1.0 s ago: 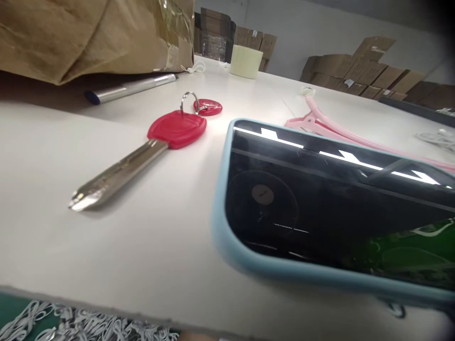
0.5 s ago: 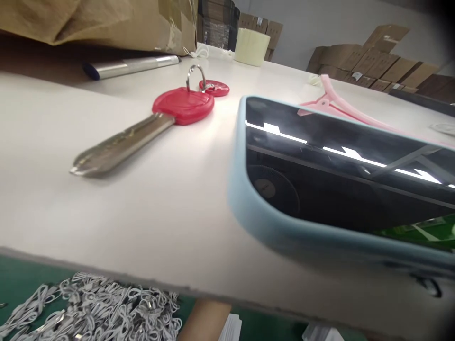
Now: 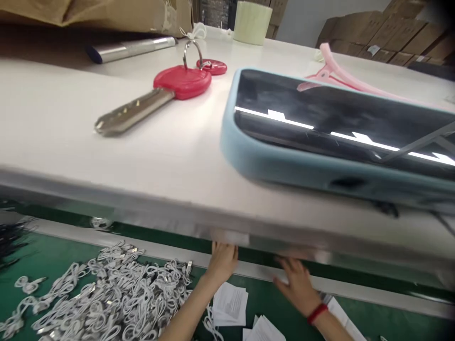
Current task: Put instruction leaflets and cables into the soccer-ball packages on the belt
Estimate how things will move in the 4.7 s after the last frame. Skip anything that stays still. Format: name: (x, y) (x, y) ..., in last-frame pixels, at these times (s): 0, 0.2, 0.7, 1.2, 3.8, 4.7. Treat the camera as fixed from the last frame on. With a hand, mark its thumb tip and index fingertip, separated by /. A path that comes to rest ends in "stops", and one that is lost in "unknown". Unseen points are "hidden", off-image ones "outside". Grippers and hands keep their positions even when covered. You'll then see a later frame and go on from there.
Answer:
white instruction leaflet: (230, 302) (230, 302) (233, 301) (248, 303) (247, 298) (245, 302)
coiled white cable: hidden hidden hidden hidden (256, 291) (246, 329)
left hand: (232, 253)/(234, 246) (210, 291)/(219, 277) (208, 328)/(218, 313) (233, 306)/(235, 289) (248, 290)/(247, 302) outside/(244, 327)
right hand: (266, 286)/(268, 271) (247, 314)/(247, 289) (247, 307)/(247, 305) (262, 302)/(258, 303) (268, 275)/(264, 269) outside/(254, 314)

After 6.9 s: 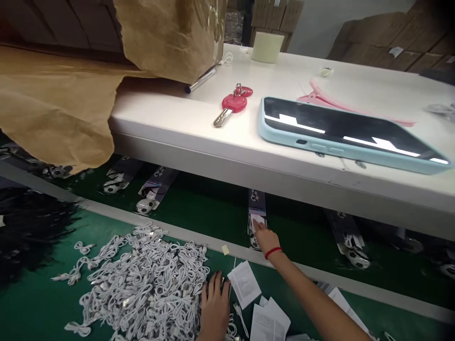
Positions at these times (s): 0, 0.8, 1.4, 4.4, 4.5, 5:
white instruction leaflet: (257, 222) (269, 219) hidden hidden hidden hidden
purple soccer-ball package: (257, 216) (269, 220) (279, 215) (205, 245) stops
left hand: (221, 298)/(229, 282) (211, 300)/(228, 282) (213, 299)/(230, 283) unknown
right hand: (257, 233)/(252, 220) (273, 257)/(265, 221) (287, 220)/(279, 207) (227, 219)/(227, 205) (229, 217)/(230, 206) (232, 257)/(237, 250)

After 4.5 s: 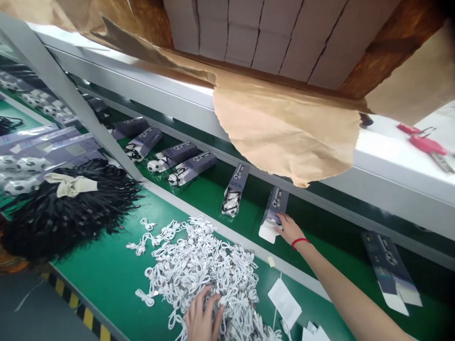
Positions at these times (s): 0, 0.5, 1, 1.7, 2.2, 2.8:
white instruction leaflet: (284, 302) (284, 302) (281, 298) (286, 234) (266, 217) (275, 214)
coiled white cable: hidden (230, 262) (246, 210) (260, 214) hidden hidden
left hand: (217, 306)/(220, 300) (228, 272)/(227, 269) (244, 213)/(243, 212) (251, 224)/(252, 216) (242, 279)/(252, 265) (241, 257)/(245, 249)
right hand: (276, 226)/(277, 215) (280, 267)/(283, 261) (282, 305)/(288, 301) (291, 239)/(294, 238) (268, 209)/(268, 209) (278, 239)/(271, 211)

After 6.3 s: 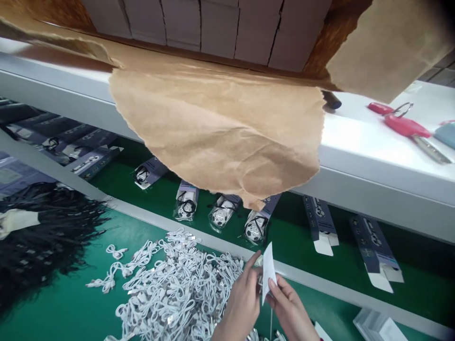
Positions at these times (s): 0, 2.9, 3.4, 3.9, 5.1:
white instruction leaflet: (268, 272) (360, 241) (363, 248) (368, 250) outside
coiled white cable: (259, 280) (295, 230) (322, 237) (322, 237) hidden
left hand: (259, 286)/(266, 264) (274, 224)/(272, 225) (311, 320)/(302, 306) outside outside
right hand: (269, 279)/(261, 272) (319, 239)/(321, 247) (323, 248)/(319, 249) (334, 239)/(331, 240) (318, 244)/(315, 235)

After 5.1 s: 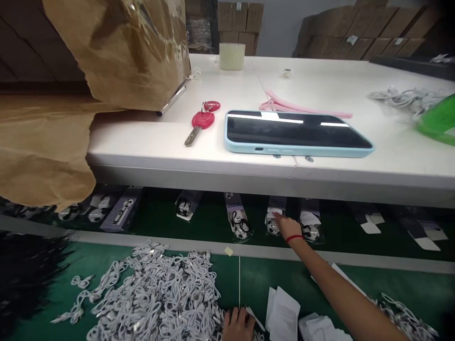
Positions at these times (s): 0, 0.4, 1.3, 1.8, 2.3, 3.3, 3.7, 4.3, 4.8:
white instruction leaflet: (275, 213) (366, 215) stops
white instruction leaflet: hidden (282, 318) (284, 302) (289, 275) (299, 244) (313, 221) stops
white instruction leaflet: hidden hidden hidden (280, 278) (255, 281) (290, 286) (280, 283) (287, 276) (292, 237)
coiled white cable: hidden (257, 320) (264, 219) (281, 221) (281, 221) hidden hidden hidden hidden
coiled white cable: hidden hidden hidden hidden hidden (242, 323) (254, 287) (256, 213) (264, 215)
left hand: (248, 322)/(255, 323) (253, 325)/(258, 314) (263, 221)/(260, 224) (277, 278)/(278, 273) (249, 279)/(249, 277) (240, 328)/(242, 320) (254, 288)/(254, 295) (257, 205)/(256, 210) (259, 215)/(260, 219)
right hand: (275, 222)/(271, 215) (282, 288)/(280, 279) (289, 294)/(294, 301) (294, 272)/(290, 277) (307, 253)/(303, 244) (299, 293)/(293, 288) (289, 290)/(283, 286) (297, 279)/(292, 280) (301, 250)/(297, 240)

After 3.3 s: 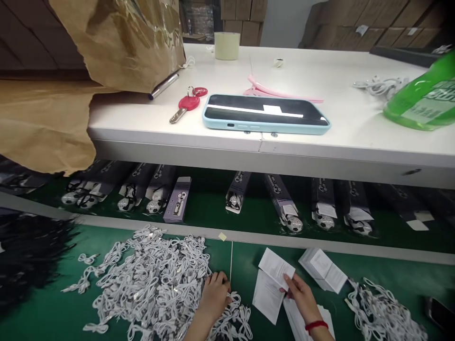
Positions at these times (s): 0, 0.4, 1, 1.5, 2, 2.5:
white instruction leaflet: (277, 268) (267, 265) (275, 259) (282, 225) (266, 203) (275, 203)
coiled white cable: (231, 297) (242, 266) (250, 203) (256, 204) hidden hidden
coiled white cable: hidden hidden hidden hidden (215, 265) (209, 250)
left hand: (228, 301)/(231, 295) (242, 266)/(241, 273) (250, 194)/(249, 199) (251, 203)/(252, 207) (215, 266)/(216, 271) (213, 249)/(214, 254)
right hand: (284, 273)/(280, 271) (275, 270)/(271, 268) (283, 261)/(280, 263) (288, 235)/(286, 228) (271, 208)/(263, 203) (273, 205)/(273, 202)

